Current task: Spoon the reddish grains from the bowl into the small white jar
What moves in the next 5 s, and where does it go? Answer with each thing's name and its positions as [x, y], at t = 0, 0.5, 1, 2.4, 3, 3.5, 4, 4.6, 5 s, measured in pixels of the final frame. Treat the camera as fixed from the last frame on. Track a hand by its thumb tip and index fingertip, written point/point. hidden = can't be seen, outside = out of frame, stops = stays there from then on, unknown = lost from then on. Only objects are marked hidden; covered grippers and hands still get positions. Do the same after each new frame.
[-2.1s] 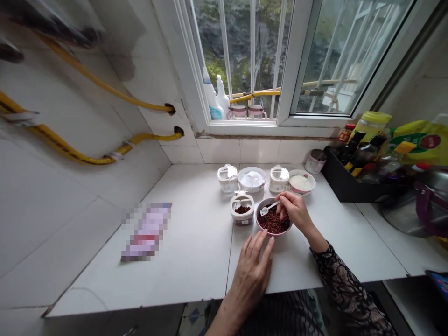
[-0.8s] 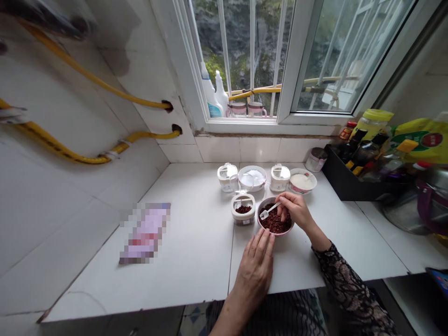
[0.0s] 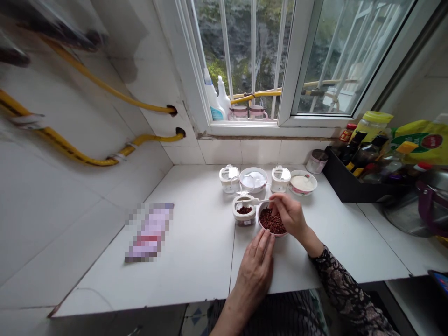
small white plastic spoon: [258, 203] [270, 215] [274, 209] [271, 209] [274, 207] [267, 198] [272, 202] [272, 211] [273, 209]
right hand: [273, 199]/[267, 202] [273, 204]/[273, 210] [280, 196]/[279, 201] [275, 201]/[273, 208] [280, 196]/[278, 201] [279, 193]/[274, 196] [281, 197]/[276, 199] [277, 200]/[275, 204] [280, 196]/[278, 200]

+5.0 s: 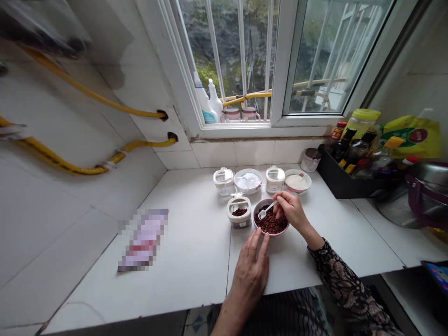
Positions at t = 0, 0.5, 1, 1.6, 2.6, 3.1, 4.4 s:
small white plastic spoon: [268, 209] [263, 201] [251, 204] [265, 210] [266, 211] [268, 208] [268, 206]
right hand: [274, 196]/[273, 200] [272, 190]/[270, 194] [267, 201]/[260, 202] [270, 200]/[267, 205] [270, 200]/[270, 204] [274, 197]/[272, 200] [275, 195]/[273, 199]

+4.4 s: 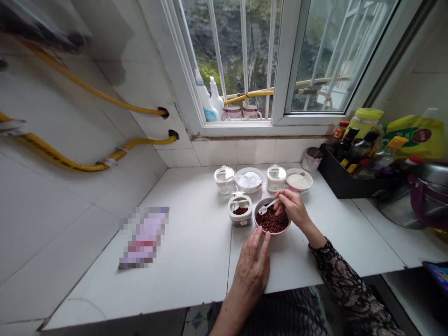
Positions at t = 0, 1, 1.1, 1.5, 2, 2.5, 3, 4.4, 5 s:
small white plastic spoon: [270, 205] [271, 205] [269, 201] [250, 204] [268, 207] [272, 204] [270, 206] [265, 195] [274, 207]
right hand: [276, 194]/[275, 198] [278, 192]/[277, 197] [277, 190]/[275, 195] [267, 204]/[259, 205] [273, 199]/[270, 205] [278, 193]/[276, 198] [276, 196]/[273, 201] [275, 193]/[270, 193] [279, 196]/[277, 203]

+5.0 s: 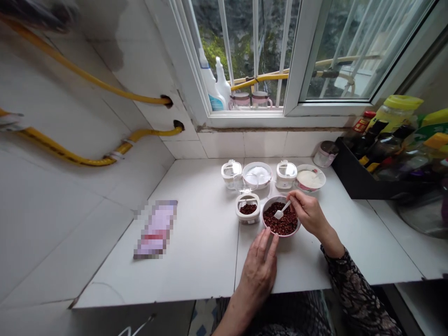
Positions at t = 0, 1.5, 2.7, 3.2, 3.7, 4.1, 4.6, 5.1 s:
small white plastic spoon: [284, 208] [281, 211] [259, 202] [276, 208] [278, 207] [278, 206] [259, 203] [277, 207]
right hand: [290, 197]/[287, 204] [284, 198]/[283, 204] [274, 203]/[267, 202] [282, 197]/[280, 204] [284, 196]/[282, 202] [284, 194]/[283, 199] [275, 204]/[268, 205] [282, 198]/[279, 204]

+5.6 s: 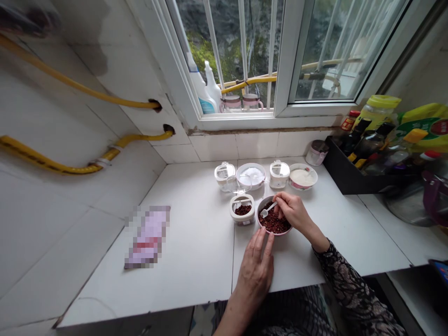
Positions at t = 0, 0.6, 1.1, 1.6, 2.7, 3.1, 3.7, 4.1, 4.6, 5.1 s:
small white plastic spoon: [270, 208] [270, 209] [257, 199] [271, 208] [271, 208] [266, 195] [268, 202] [268, 208] [270, 207] [272, 200]
right hand: [275, 198]/[273, 203] [274, 197]/[275, 202] [270, 194]/[265, 196] [274, 197]/[273, 204] [275, 196]/[276, 200] [276, 189]/[273, 193] [277, 192]/[276, 199] [273, 198]/[271, 205] [274, 195]/[274, 202] [280, 187]/[278, 193]

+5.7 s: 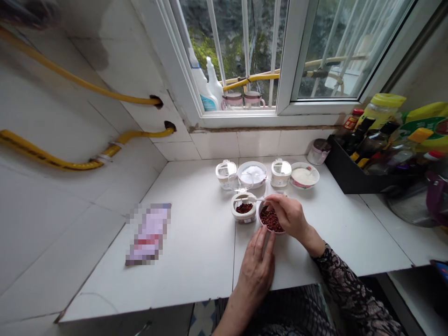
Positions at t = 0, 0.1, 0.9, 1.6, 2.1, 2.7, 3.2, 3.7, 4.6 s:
small white plastic spoon: [256, 200] [270, 195] [273, 206] [267, 193] [274, 201] [273, 207] [272, 198] [268, 196] [274, 205]
right hand: [272, 202]/[264, 203] [280, 194]/[274, 196] [277, 194]/[277, 200] [280, 188]/[275, 191] [280, 193]/[277, 198] [278, 195]/[278, 201] [281, 188]/[279, 192] [279, 195]/[273, 197] [279, 194]/[278, 199]

